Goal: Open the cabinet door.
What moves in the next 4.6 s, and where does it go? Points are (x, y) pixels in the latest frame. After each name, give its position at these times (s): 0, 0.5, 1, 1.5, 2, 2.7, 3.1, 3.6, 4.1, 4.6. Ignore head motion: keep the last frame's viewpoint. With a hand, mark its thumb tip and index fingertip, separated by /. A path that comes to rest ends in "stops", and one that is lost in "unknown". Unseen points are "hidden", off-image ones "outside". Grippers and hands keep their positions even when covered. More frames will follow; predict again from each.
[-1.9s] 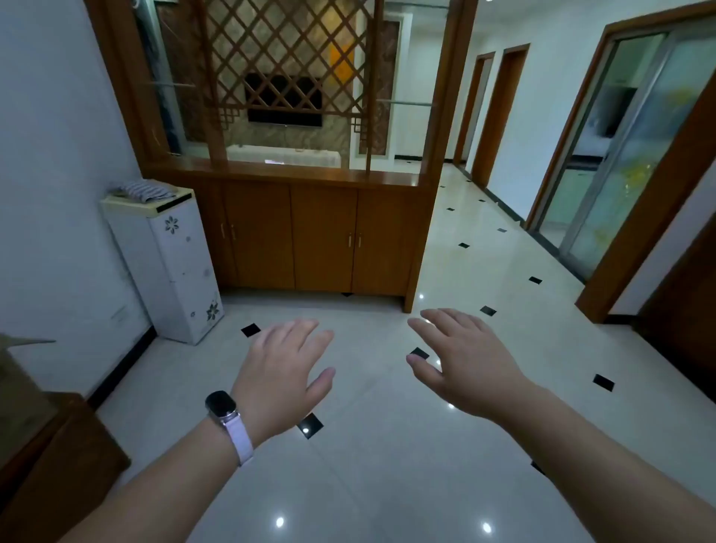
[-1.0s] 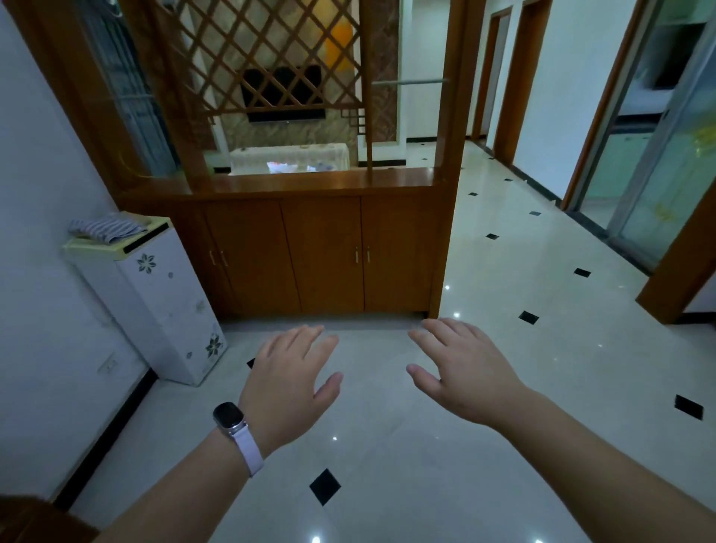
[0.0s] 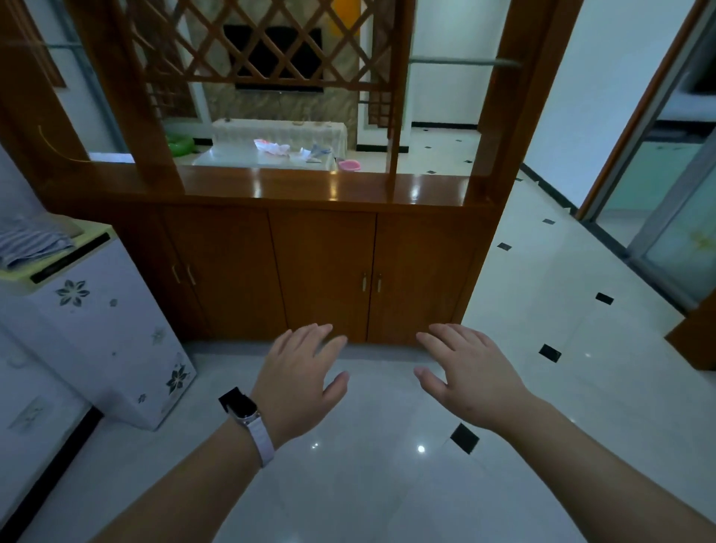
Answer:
brown wooden cabinet door: (323, 277) (323, 277) (323, 277) (323, 277) (323, 277) (324, 278) (327, 277) (316, 270) (291, 272) (286, 293)
brown wooden cabinet door: (418, 280) (418, 280) (418, 280) (418, 280) (418, 280) (431, 279) (431, 277) (436, 273) (446, 281) (452, 304)
left hand: (344, 374)/(340, 345) (332, 301)/(331, 283) (360, 253)/(356, 245) (375, 235)/(370, 230) (361, 246)/(359, 246) (365, 275)/(368, 273) (365, 278)/(367, 279) (360, 293)/(362, 296) (350, 319)/(341, 317) (326, 329)/(315, 327)
right hand: (414, 364)/(415, 331) (389, 292)/(394, 280) (405, 254)/(407, 251) (410, 236)/(410, 235) (397, 244)/(398, 244) (377, 271)/(376, 275) (379, 275)/(377, 279) (383, 287)/(381, 291) (394, 309)/(396, 312) (407, 325)/(414, 325)

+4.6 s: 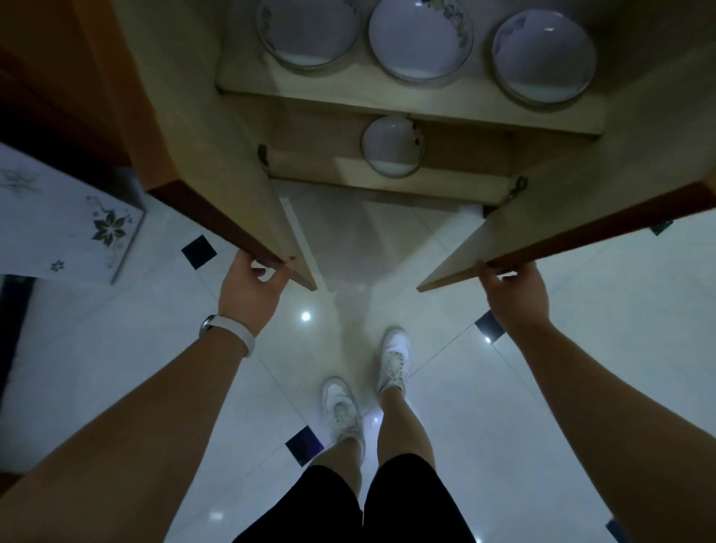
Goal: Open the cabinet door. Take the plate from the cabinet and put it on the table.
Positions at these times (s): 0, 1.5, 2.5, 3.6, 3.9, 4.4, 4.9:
brown wooden cabinet door: (196, 151) outside stops
brown wooden cabinet door: (593, 196) (615, 268) stops
white plate with cartoon rim and 'Life' lettering: (309, 25) (309, 25) (309, 25) (313, 28) (316, 30) (321, 46) (348, 67)
left hand: (295, 262)/(272, 249) (225, 255)/(221, 217) (269, 86)/(263, 84) (273, 40)/(270, 48) (281, 54)/(276, 53) (290, 75)/(281, 63) (294, 64)/(299, 32)
right hand: (482, 262)/(495, 262) (474, 259)/(494, 242) (405, 86)/(410, 71) (327, 47)/(334, 48) (326, 57)/(326, 36) (335, 79)/(345, 35) (372, 95)/(380, 71)

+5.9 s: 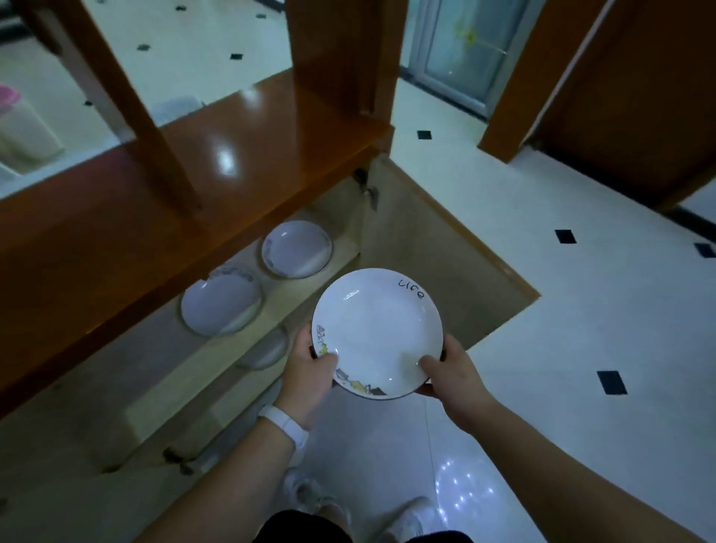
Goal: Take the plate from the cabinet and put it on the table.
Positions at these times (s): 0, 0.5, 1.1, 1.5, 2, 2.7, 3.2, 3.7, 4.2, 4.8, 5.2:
white plate with cartoon rim and 'Life' lettering: (377, 333) (561, 383) outside outside outside outside outside outside outside outside outside
left hand: (334, 360)/(337, 321) (484, 401)/(500, 355) (668, 402)/(704, 360) outside outside outside outside outside outside outside outside
right hand: (423, 364)/(418, 331) (598, 422)/(587, 382) outside outside outside outside outside outside outside outside outside

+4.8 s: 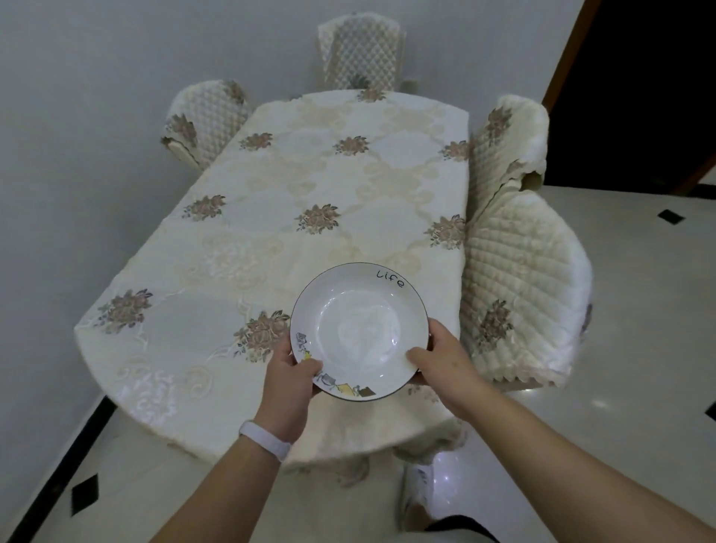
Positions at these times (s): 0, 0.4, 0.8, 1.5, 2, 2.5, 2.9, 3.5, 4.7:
white plate with cartoon rim and 'Life' lettering: (359, 331) (384, 277) (396, 263) (394, 271) (394, 270) (393, 271) (393, 271) (393, 271) hidden
left hand: (320, 369)/(315, 322) (349, 307)/(347, 268) (361, 287)/(362, 254) (364, 287)/(365, 265) (359, 287)/(354, 276) (364, 271)/(370, 257) (403, 291)/(413, 271) (614, 409)/(625, 374) outside
right hand: (413, 355)/(403, 329) (429, 295)/(420, 275) (436, 283)/(428, 264) (428, 288)/(428, 273) (436, 283)/(438, 277) (444, 278)/(453, 262) (473, 318)/(488, 302) outside unknown

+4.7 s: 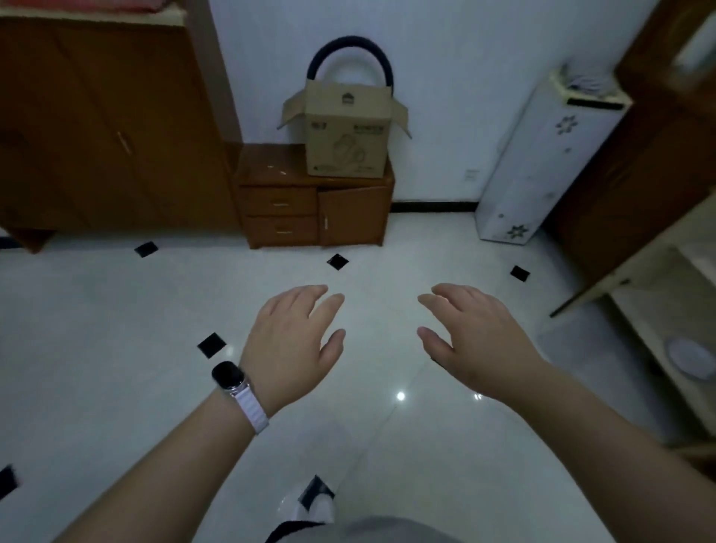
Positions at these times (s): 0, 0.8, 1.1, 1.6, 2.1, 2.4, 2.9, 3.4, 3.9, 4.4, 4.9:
left hand: (336, 332)/(332, 302) (503, 271)/(506, 254) (586, 247)/(587, 230) outside outside outside outside outside outside outside outside
right hand: (425, 331)/(427, 308) (577, 283)/(591, 264) (668, 260)/(676, 245) outside outside outside outside outside outside outside outside

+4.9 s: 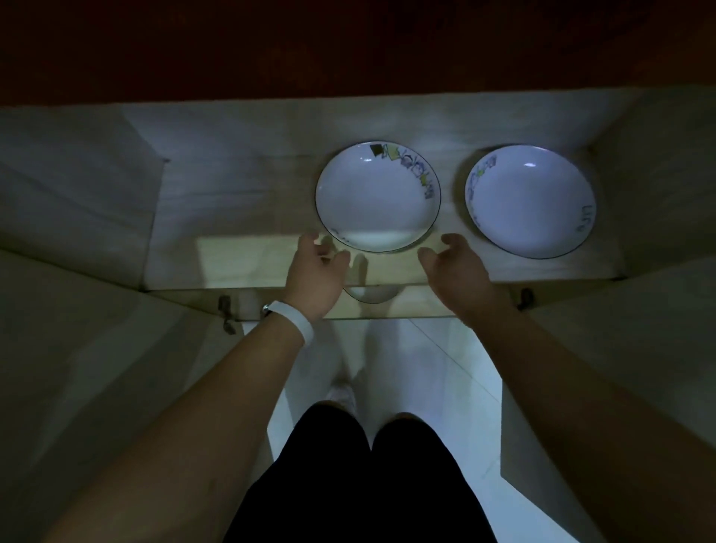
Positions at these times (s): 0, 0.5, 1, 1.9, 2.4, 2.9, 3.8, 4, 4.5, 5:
white plate with cartoon rim and 'Life' lettering: (378, 196) (380, 196) (391, 222) (493, 410) hidden hidden hidden hidden hidden hidden
left hand: (346, 250)/(322, 233) (341, 226)/(335, 204) (346, 250)/(335, 214) (362, 451)/(356, 367) unknown
right hand: (419, 247)/(442, 238) (414, 220)/(420, 205) (433, 259)/(438, 221) (638, 530)/(579, 390) unknown

